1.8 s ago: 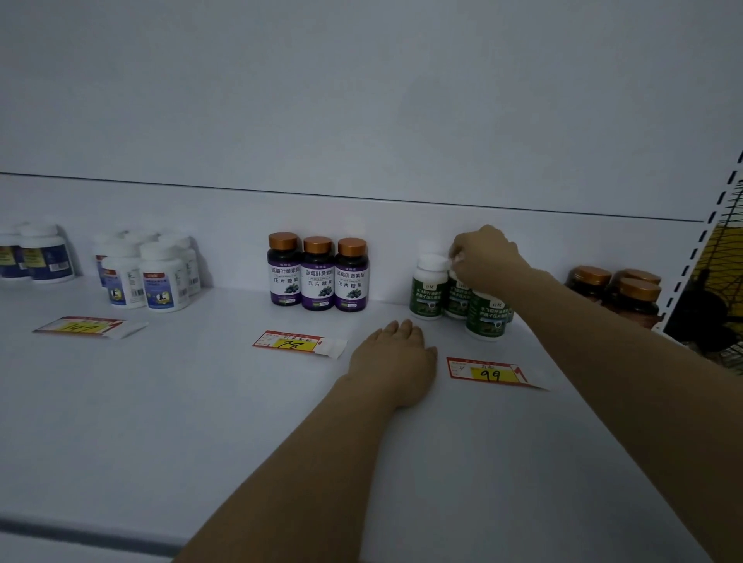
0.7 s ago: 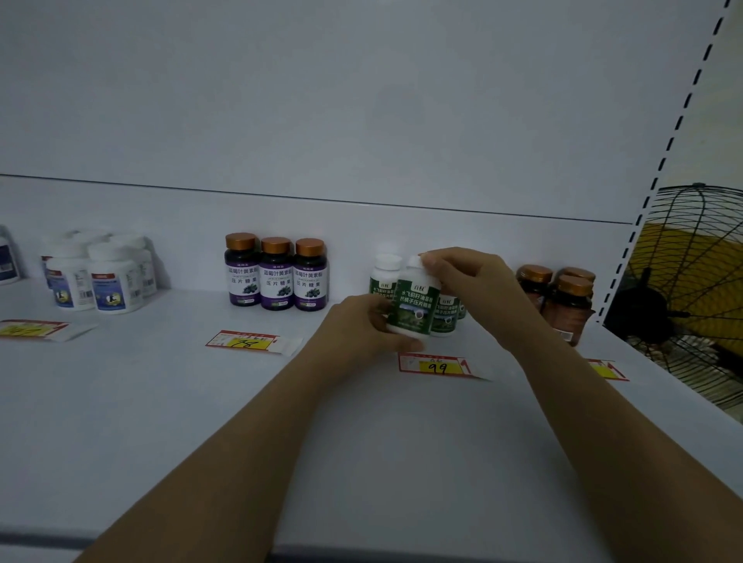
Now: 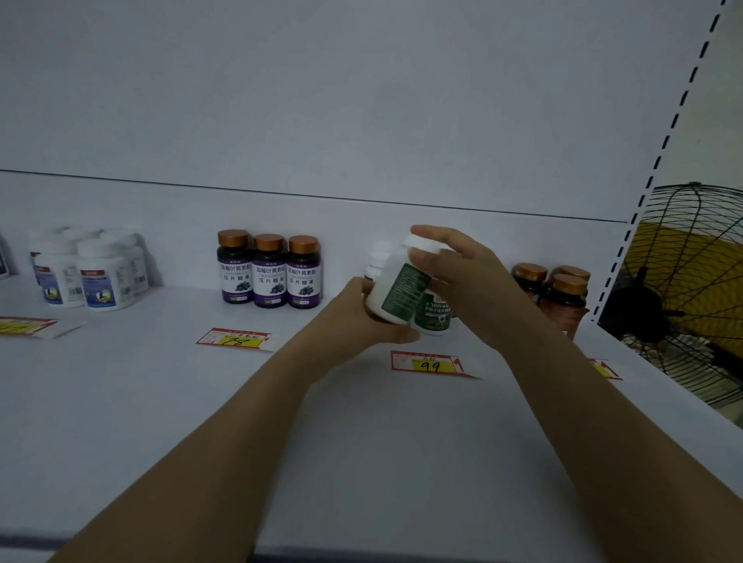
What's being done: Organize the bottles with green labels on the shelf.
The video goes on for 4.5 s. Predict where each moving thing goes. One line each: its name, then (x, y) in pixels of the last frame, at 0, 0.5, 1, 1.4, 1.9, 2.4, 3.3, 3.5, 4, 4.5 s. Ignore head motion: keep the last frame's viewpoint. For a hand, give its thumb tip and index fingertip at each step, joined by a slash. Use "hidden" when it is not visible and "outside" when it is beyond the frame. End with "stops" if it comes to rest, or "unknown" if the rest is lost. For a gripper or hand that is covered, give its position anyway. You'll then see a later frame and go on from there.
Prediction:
white bottle with green label: (403, 282) (411, 280) (411, 280) (410, 284) (375, 274) (419, 282) (404, 299) (394, 288) (411, 273) (411, 284)
left hand: (422, 326)/(403, 289) (424, 327)/(409, 289) (424, 324)/(410, 288) (428, 333)/(411, 293) (385, 296)/(371, 249) (442, 309)/(430, 293) (415, 333)/(407, 302) (404, 311)/(390, 286) (382, 335)/(368, 321) (380, 339)/(367, 315)
right hand: (412, 252)/(407, 232) (422, 250)/(415, 233) (424, 252)/(415, 233) (422, 251)/(407, 248) (362, 290)/(371, 244) (410, 244)/(404, 258) (400, 267)/(411, 256) (394, 250)/(404, 239) (408, 244)/(421, 239) (424, 237)/(433, 246)

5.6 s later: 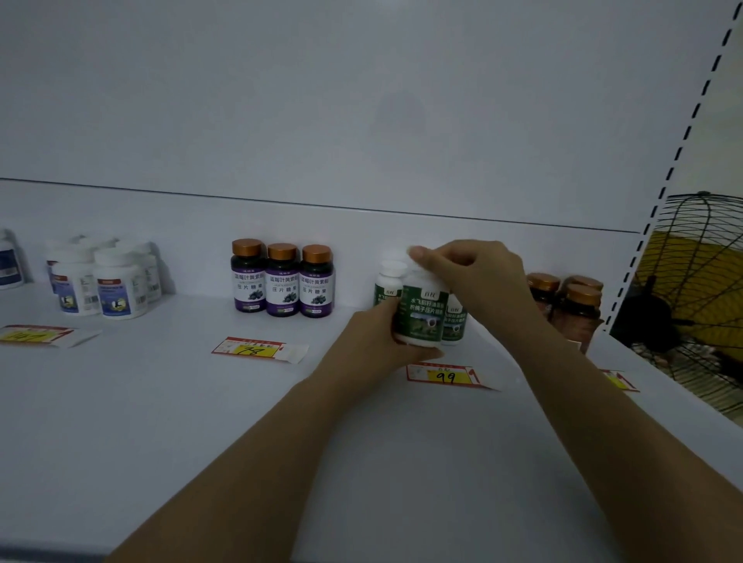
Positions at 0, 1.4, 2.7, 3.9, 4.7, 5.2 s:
white bottle with green label: (424, 301) (430, 302) (425, 300) (393, 292) (439, 325) (430, 308)
left hand: (443, 351)/(429, 310) (449, 348)/(429, 308) (443, 344)/(421, 297) (390, 307)/(382, 258) (442, 308)/(447, 328) (434, 338)/(429, 311)
right hand: (414, 244)/(422, 269) (432, 250)/(429, 261) (428, 262)/(420, 246) (386, 315)/(393, 267) (432, 278)/(430, 302) (428, 278)/(427, 272)

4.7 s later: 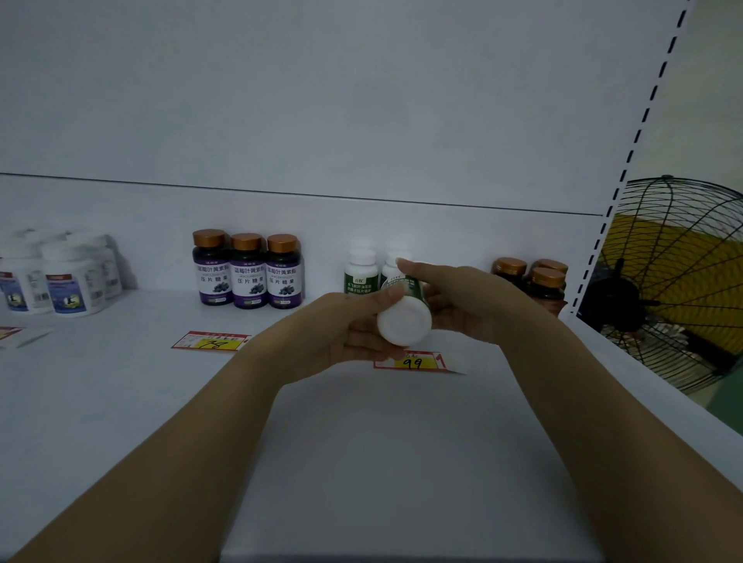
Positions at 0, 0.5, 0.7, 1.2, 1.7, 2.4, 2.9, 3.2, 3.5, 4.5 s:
white bottle with green label: (403, 311) (394, 295) (389, 297) (412, 215) (432, 265) (434, 281) stops
brown bottle with orange cap: (544, 289) (544, 289) (544, 289) (544, 289) (544, 289) (544, 289) (544, 289) (558, 305) (555, 305) (579, 278)
left hand: (400, 293)/(410, 313) (397, 324)/(394, 298) (392, 329)/(388, 293) (383, 328)/(367, 300) (367, 339)/(353, 312) (367, 337)/(353, 311) (560, 329)/(522, 302) (538, 345)/(506, 320) (542, 349)/(508, 324) (597, 322)/(576, 307)
right hand: (395, 264)/(395, 288) (389, 264)/(391, 258) (384, 270)/(385, 253) (413, 177)/(418, 163) (426, 243)/(431, 233) (468, 248)/(462, 242) (578, 235)/(561, 232) (550, 269)/(544, 261) (538, 280)/(541, 264) (582, 242)/(564, 243)

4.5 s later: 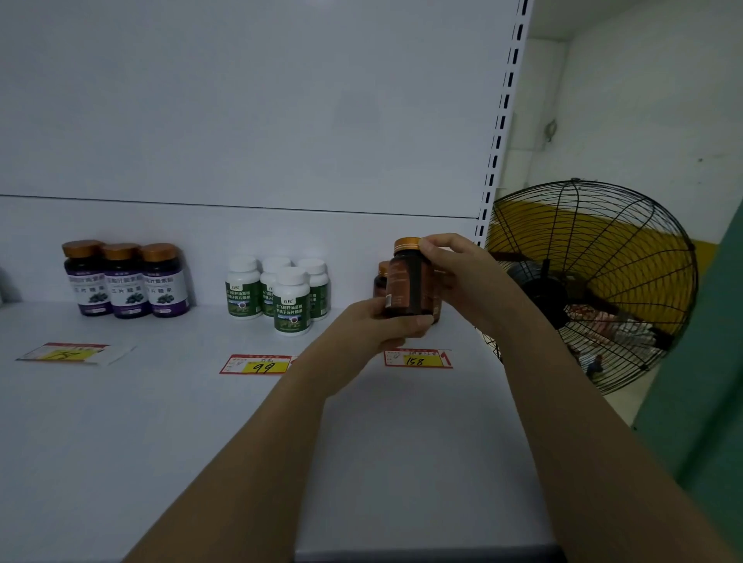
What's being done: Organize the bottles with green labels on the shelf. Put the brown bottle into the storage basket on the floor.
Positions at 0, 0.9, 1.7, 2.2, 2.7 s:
brown bottle with orange cap: (409, 280) (405, 283) (432, 301) (29, 312) hidden
left hand: (427, 322)/(424, 308) (417, 318)/(401, 287) (369, 343)/(352, 325) (35, 398)/(16, 382) unknown
right hand: (420, 245)/(413, 246) (404, 244)/(401, 243) (410, 266)/(424, 256) outside/(59, 243) unknown

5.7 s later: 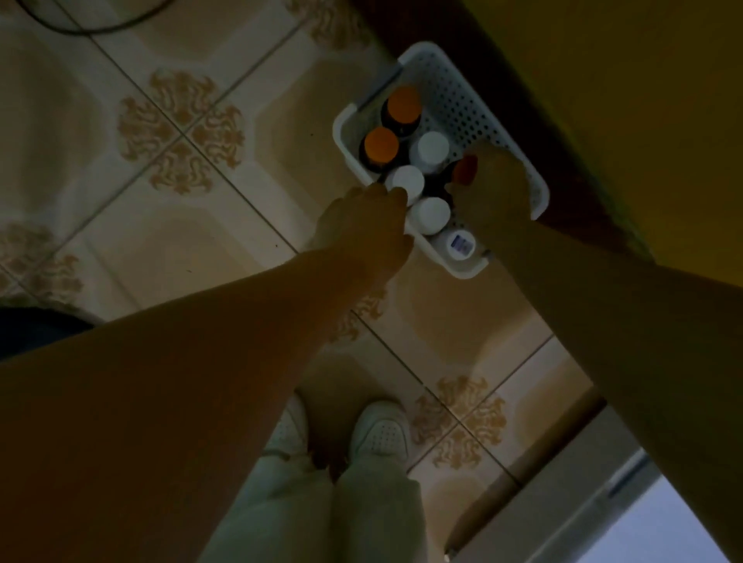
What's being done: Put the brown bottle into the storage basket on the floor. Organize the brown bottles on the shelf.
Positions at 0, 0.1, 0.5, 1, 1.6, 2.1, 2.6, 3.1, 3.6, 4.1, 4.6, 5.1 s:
left hand: (412, 229)/(397, 194) (411, 225)/(396, 192) (422, 217)/(402, 175) unknown

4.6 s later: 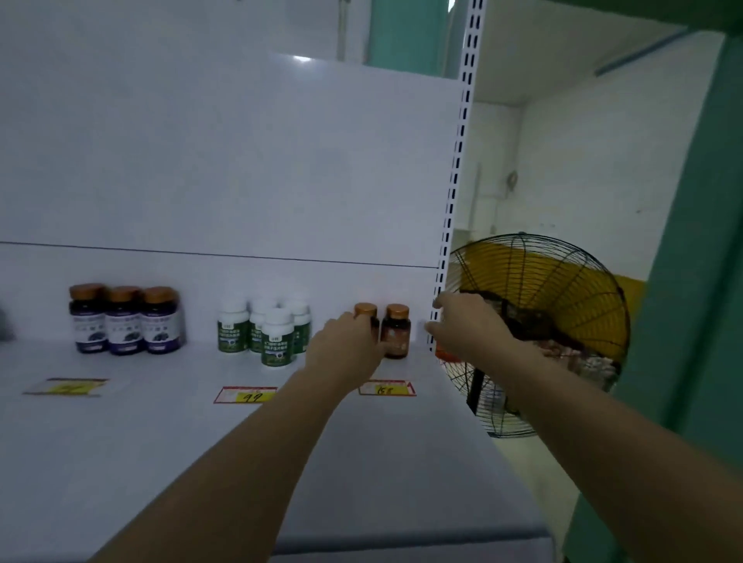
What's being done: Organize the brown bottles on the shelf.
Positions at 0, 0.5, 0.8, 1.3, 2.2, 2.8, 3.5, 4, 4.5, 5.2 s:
brown bottle with orange cap: (366, 322) (363, 333) (360, 337) (359, 311) (367, 309) (377, 307) (369, 304) stops
left hand: (385, 338)/(366, 330) (362, 358)/(349, 346) (364, 363)/(347, 349) (373, 346)/(348, 332) (389, 337)/(375, 325) (396, 342)/(391, 330) (388, 337)/(368, 315) (389, 341)/(371, 317) (387, 338)/(369, 311) (384, 339)/(380, 323)
right hand: (426, 318)/(435, 305) (367, 306)/(366, 299) (357, 307)/(356, 301) (349, 283)/(362, 274) (377, 274)/(365, 273) (380, 272)/(373, 277) (377, 274)/(367, 273) (376, 271)/(365, 275) (379, 273)/(367, 274) (379, 281)/(370, 275)

